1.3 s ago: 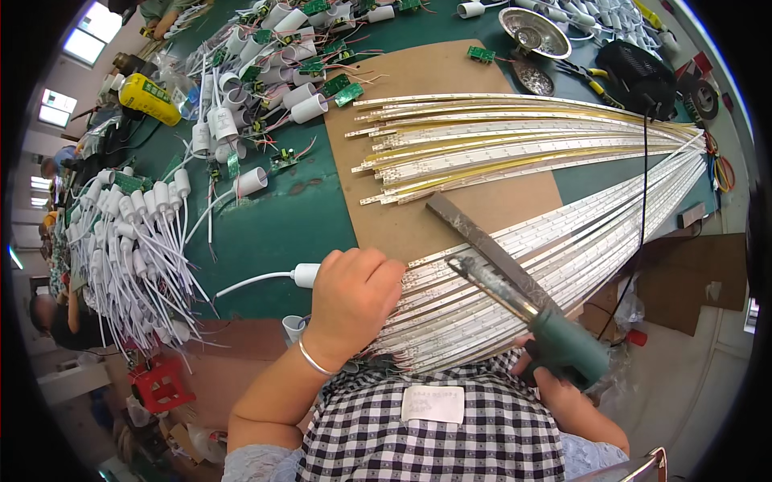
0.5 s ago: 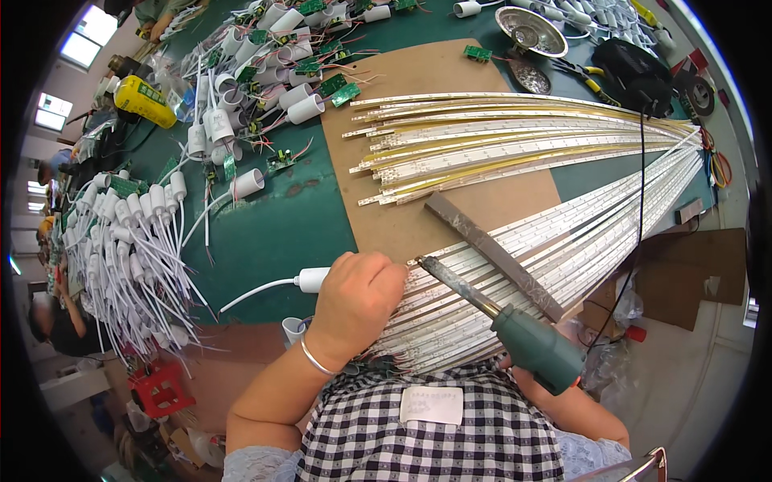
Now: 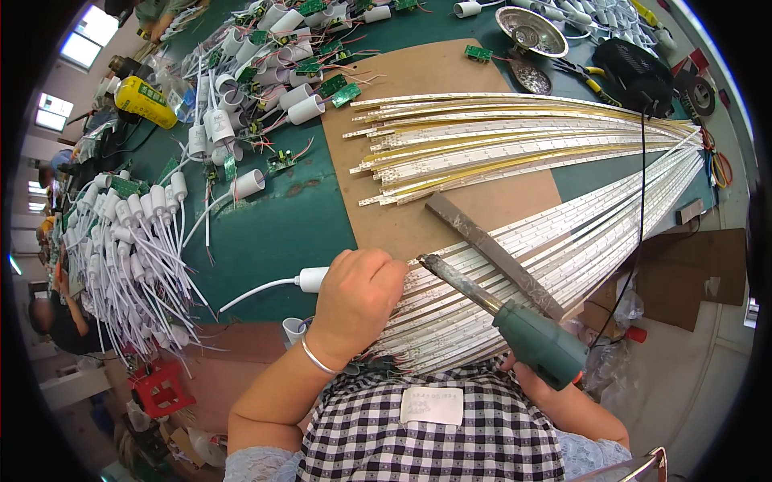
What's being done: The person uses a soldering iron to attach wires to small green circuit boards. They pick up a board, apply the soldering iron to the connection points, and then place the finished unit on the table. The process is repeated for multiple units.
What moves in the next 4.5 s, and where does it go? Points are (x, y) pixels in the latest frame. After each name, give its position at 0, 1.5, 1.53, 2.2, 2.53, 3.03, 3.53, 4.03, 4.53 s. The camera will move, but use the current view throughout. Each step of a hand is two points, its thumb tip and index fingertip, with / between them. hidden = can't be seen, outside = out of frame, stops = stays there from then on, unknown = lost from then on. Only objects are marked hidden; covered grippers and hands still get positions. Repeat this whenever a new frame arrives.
green soldering gun: (522, 329) (509, 324) (509, 324) (509, 326) (514, 328) (512, 328) (560, 257) (484, 220) (481, 222)
right hand: (507, 367)/(504, 343) (500, 370)/(500, 338) (500, 370)/(500, 338) (500, 367)/(498, 339) (501, 369)/(500, 342) (502, 367)/(503, 339) (519, 327)/(526, 246) (452, 295)/(453, 230) (453, 290)/(455, 231)

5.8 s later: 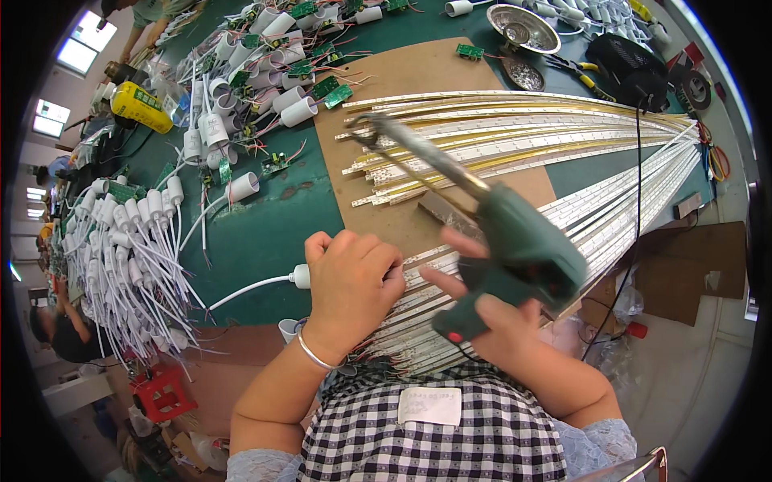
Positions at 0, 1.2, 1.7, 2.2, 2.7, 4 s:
green soldering gun: (513, 229) (537, 333) (547, 321) (565, 304) (567, 298) (479, 230)
white cap with cord and green circuit board: (303, 276) (303, 275) (303, 275) (303, 271) (303, 271) (308, 225)
white cap with cord and green circuit board: (242, 187) (242, 187) (242, 187) (242, 187) hidden (268, 267)
left hand: (393, 267)/(393, 268) (395, 266)/(393, 269) (394, 265)/(392, 269) (394, 252)/(392, 251) (303, 168)/(297, 160) (347, 270)/(355, 265)
right hand: (467, 305)/(466, 248) (511, 361)/(516, 325) (525, 359)/(520, 317) (541, 344)/(536, 304) (548, 338)/(542, 298) (464, 289)/(464, 231)

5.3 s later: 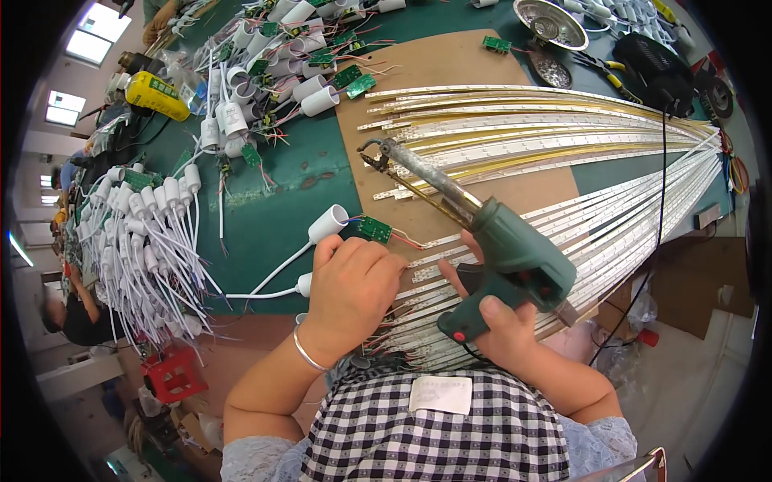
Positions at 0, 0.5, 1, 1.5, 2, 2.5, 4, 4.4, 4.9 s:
green soldering gun: (504, 240) (505, 241) (541, 338) (520, 334) (557, 318) (507, 232) (497, 228) stops
left hand: (395, 273)/(401, 267) (390, 277)/(399, 270) (389, 272)/(399, 269) (387, 271)/(399, 268) (390, 271)/(399, 268) (391, 272)/(398, 268) (390, 273)/(393, 270) (390, 279)/(389, 272) (387, 286)/(385, 280)
right hand: (474, 303)/(482, 235) (477, 303)/(485, 235) (521, 367)/(520, 335) (505, 373)/(509, 339) (521, 362)/(531, 309) (482, 299)/(488, 224) (467, 291)/(474, 232) stops

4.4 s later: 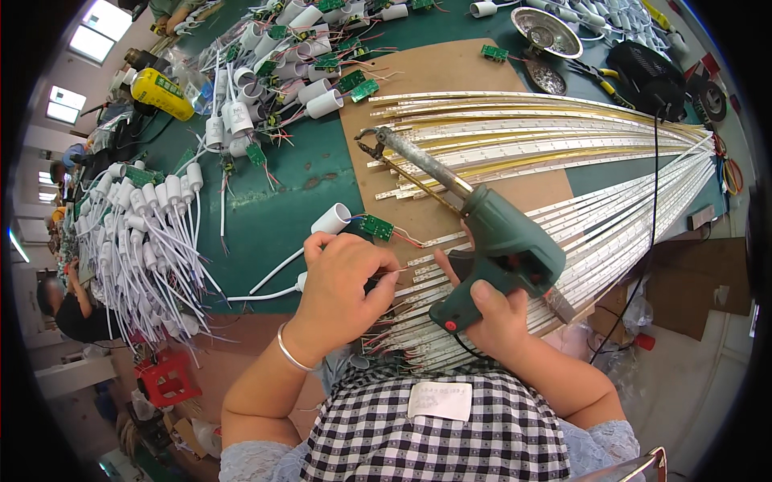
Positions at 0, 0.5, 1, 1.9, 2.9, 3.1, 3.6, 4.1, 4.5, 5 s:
green soldering gun: (495, 227) (492, 226) (490, 228) (529, 328) (563, 309) (562, 240) (495, 228) (491, 232) (488, 236) (544, 250)
right hand: (465, 286)/(470, 232) (464, 287)/(471, 234) (464, 288)/(473, 235) (517, 365)/(514, 338) (534, 352)/(542, 298) (535, 302)/(534, 227) (474, 292)/(477, 220) (468, 294)/(478, 223) (464, 297)/(476, 225) (510, 314)/(506, 251)

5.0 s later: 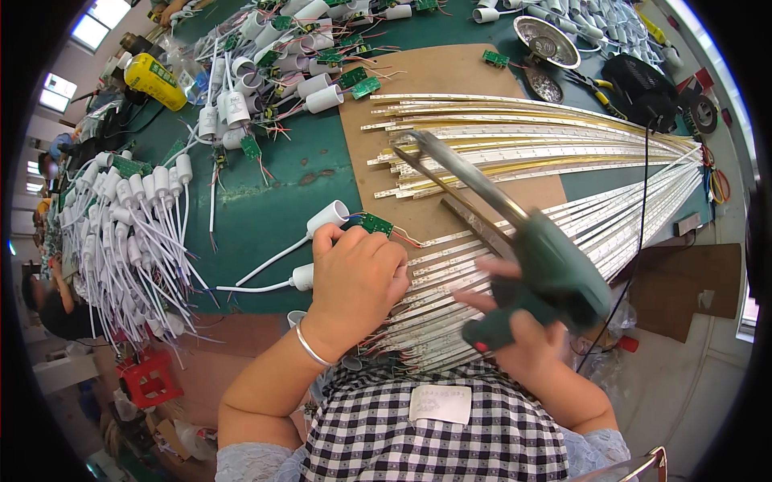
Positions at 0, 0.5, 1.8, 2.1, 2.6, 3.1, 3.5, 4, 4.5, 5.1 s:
green soldering gun: (544, 253) (519, 332) (557, 316) (563, 251) (540, 237) (573, 254) (578, 254) (578, 254) (591, 253) (608, 254)
white cap with cord and green circuit board: (235, 108) (235, 108) (235, 108) (235, 108) (235, 108) (241, 103) (197, 88) (163, 75) (175, 41) (306, 104)
left hand: (397, 266)/(396, 267) (400, 266)/(398, 269) (399, 260)/(399, 262) (399, 259)/(400, 257) (287, 194)/(281, 187) (282, 132)/(284, 123) (165, 44)/(169, 42) (105, 38)/(116, 31) (122, 2)/outside (274, 38)/(291, 22)
right hand: (514, 314)/(505, 253) (504, 365)/(501, 349) (532, 357)/(530, 309) (537, 305)/(537, 239) (515, 295)/(524, 228) (549, 301)/(556, 236) (556, 303)/(553, 234) (558, 302)/(556, 232) (573, 301)/(568, 232) (600, 300)/(537, 268)

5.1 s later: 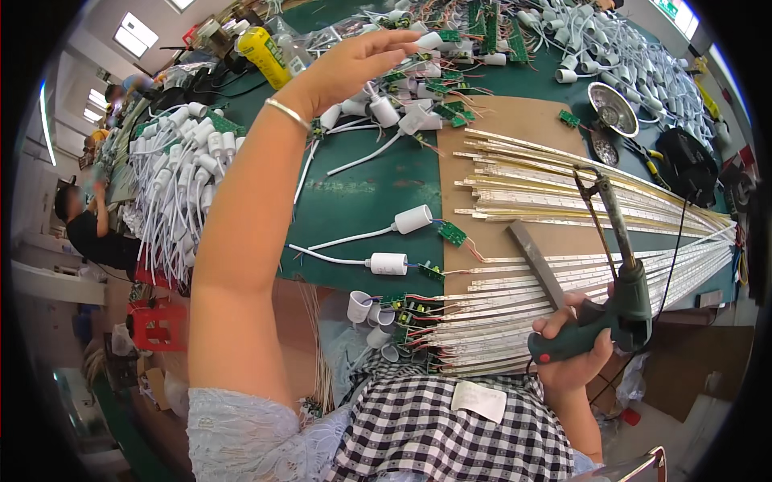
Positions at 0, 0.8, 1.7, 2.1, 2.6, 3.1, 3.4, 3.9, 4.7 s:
green soldering gun: (630, 293) (622, 301) (541, 259) (546, 255) (551, 251) (597, 299) (597, 365) (588, 326) (574, 271)
white cap with cord and green circuit board: (415, 120) (408, 133) (421, 256) (406, 259) (410, 264) (407, 248) (405, 239) (407, 243) (406, 249)
left hand: (403, 58)/(415, 48) (439, 162)/(433, 142) (468, 297)/(472, 291) (474, 307)/(474, 298) (485, 311)/(483, 296) (448, 269)/(452, 259) (455, 286)/(456, 281) (461, 287)/(461, 286) (464, 294)/(468, 285)
right hand: (618, 331)/(572, 297) (605, 331)/(595, 286) (493, 308)/(499, 287) (489, 306)/(496, 294) (501, 294)/(508, 291) (538, 335)/(544, 319) (555, 391)/(562, 362) (550, 364)/(563, 319) (535, 309)/(556, 261)

